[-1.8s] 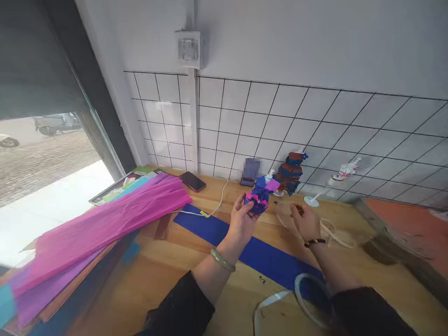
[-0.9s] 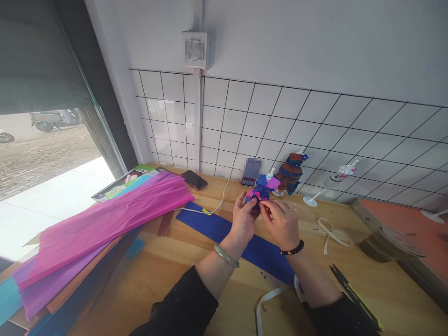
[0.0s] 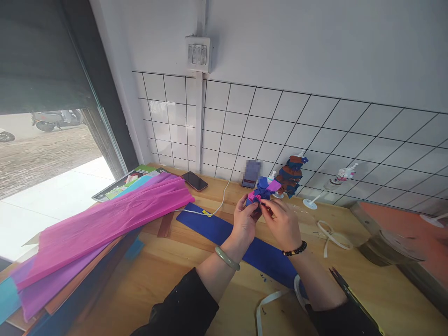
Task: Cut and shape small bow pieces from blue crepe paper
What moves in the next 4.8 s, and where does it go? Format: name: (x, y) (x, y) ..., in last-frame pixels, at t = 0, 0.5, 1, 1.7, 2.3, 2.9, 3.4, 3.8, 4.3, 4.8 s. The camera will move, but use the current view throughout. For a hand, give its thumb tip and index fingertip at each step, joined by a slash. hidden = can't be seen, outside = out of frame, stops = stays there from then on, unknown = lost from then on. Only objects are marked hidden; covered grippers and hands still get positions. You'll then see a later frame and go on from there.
mini mannequin in blue and pink paper dress: (260, 192) (261, 193) (261, 193) (261, 193) (259, 198) (257, 200) (259, 198) (261, 189) (246, 175) (241, 178)
left hand: (257, 204)/(249, 194) (258, 205)/(250, 195) (258, 204)/(247, 194) (256, 204)/(248, 195) (243, 202)/(244, 203) (230, 198)/(233, 196) (229, 198)/(230, 195) (219, 194)/(218, 192) (212, 194)/(209, 191) (211, 194)/(209, 192)
right hand: (264, 207)/(259, 202) (263, 207)/(260, 203) (263, 207)/(260, 203) (266, 209)/(266, 200) (286, 207)/(284, 201) (274, 173)/(269, 171) (276, 168)/(272, 169) (272, 159)/(268, 161) (256, 149)/(252, 151) (250, 151)/(246, 151)

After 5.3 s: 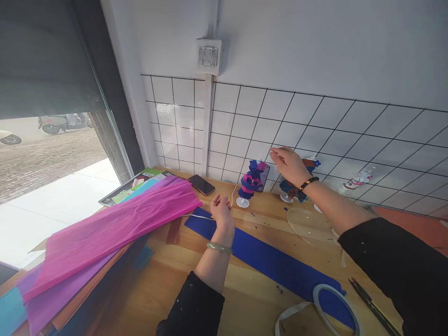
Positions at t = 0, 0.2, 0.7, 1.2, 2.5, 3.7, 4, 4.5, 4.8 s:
roll of white double-sided tape: (335, 312) (335, 312) (335, 312) (335, 312) (367, 324) outside outside outside (325, 325)
white strip of tape backing: (281, 317) (281, 317) (281, 317) (281, 317) (281, 317) outside outside outside outside
left hand: (226, 196)/(219, 196) (225, 192)/(223, 196) (233, 192)/(242, 203) unknown
right hand: (272, 154)/(268, 151) (303, 177)/(294, 168) (332, 332)/outside outside outside outside outside (345, 334)/outside (342, 308)/(339, 324)

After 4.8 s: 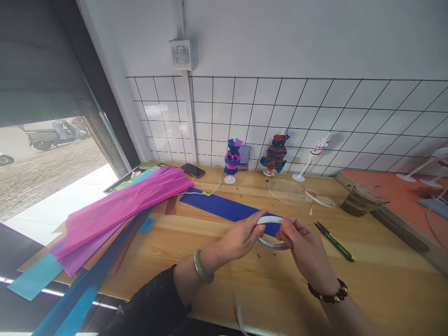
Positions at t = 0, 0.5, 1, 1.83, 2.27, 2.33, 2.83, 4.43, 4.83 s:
long blue crepe paper strip: (237, 210) (237, 210) (237, 210) (237, 210) (237, 210) (237, 210) (240, 216) (233, 213) (228, 216)
roll of white double-sided tape: (274, 232) (266, 222) (278, 245) hidden hidden hidden hidden (371, 244) (371, 244)
white strip of tape backing: (237, 299) (228, 277) (225, 301) (291, 265) stops
left hand: (265, 228)/(269, 213) (253, 216)/(256, 224) (265, 237)/(262, 237) (238, 221)/(237, 216) (239, 223)/(237, 219) (239, 223)/(237, 220) (240, 223)/(238, 216) (186, 192)/(188, 187) (196, 189)/(197, 184)
right hand: (283, 219)/(285, 232) (286, 213)/(279, 225) (283, 227)/(276, 223) unknown

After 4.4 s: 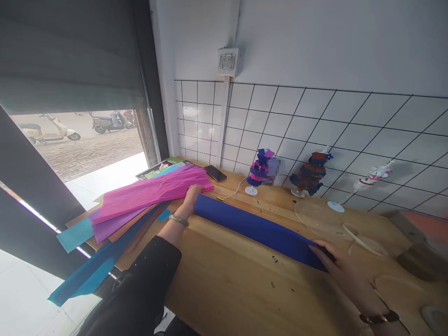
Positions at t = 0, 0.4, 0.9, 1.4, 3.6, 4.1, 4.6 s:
long blue crepe paper strip: (253, 227) (245, 229) (262, 236) (258, 234) (262, 237) (258, 235) (257, 235)
left hand: (206, 192)/(208, 188) (216, 191)/(217, 187) (243, 237)/(247, 230) (240, 226)/(241, 229) (207, 205)/(207, 209) (208, 205)/(207, 207) (208, 206)/(206, 206)
right hand: (312, 250)/(308, 244) (289, 239)/(285, 234) (301, 261)/(298, 255) (326, 262)/(314, 257) unknown

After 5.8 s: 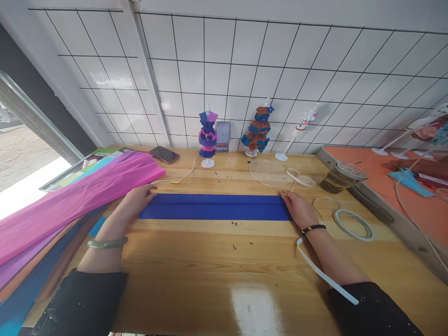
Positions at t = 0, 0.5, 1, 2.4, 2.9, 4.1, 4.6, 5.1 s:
long blue crepe paper strip: (218, 207) (218, 208) (222, 207) (222, 208) (222, 208) (222, 208) (220, 208) (197, 212)
right hand: (283, 196)/(280, 193) (283, 198)/(282, 194) (282, 199)/(281, 198) (235, 222)/(238, 203) (250, 215)/(258, 201) (274, 219)/(282, 205) (289, 220)/(277, 215) (277, 229)/(270, 225)

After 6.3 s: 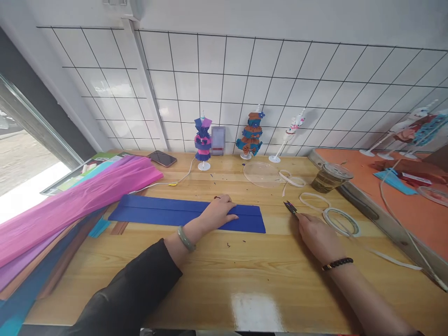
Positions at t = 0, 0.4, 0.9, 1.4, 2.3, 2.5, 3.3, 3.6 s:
black and yellow utility knife: (293, 211) (284, 208) (275, 204) (276, 212) (271, 214) (271, 214) (272, 212) (284, 206)
left hand: (238, 218)/(237, 207) (246, 214)/(240, 209) (245, 216)/(244, 208) (246, 212)/(243, 211) (244, 210)/(243, 211) (245, 210)/(243, 211) (245, 210)/(243, 211) (251, 209)/(248, 203)
right hand: (301, 222)/(295, 218) (290, 209)/(284, 207) (271, 207)/(270, 208) (273, 217)/(271, 217) (265, 219)/(269, 218) (265, 218)/(269, 218) (269, 216)/(272, 217) (283, 207)/(284, 210)

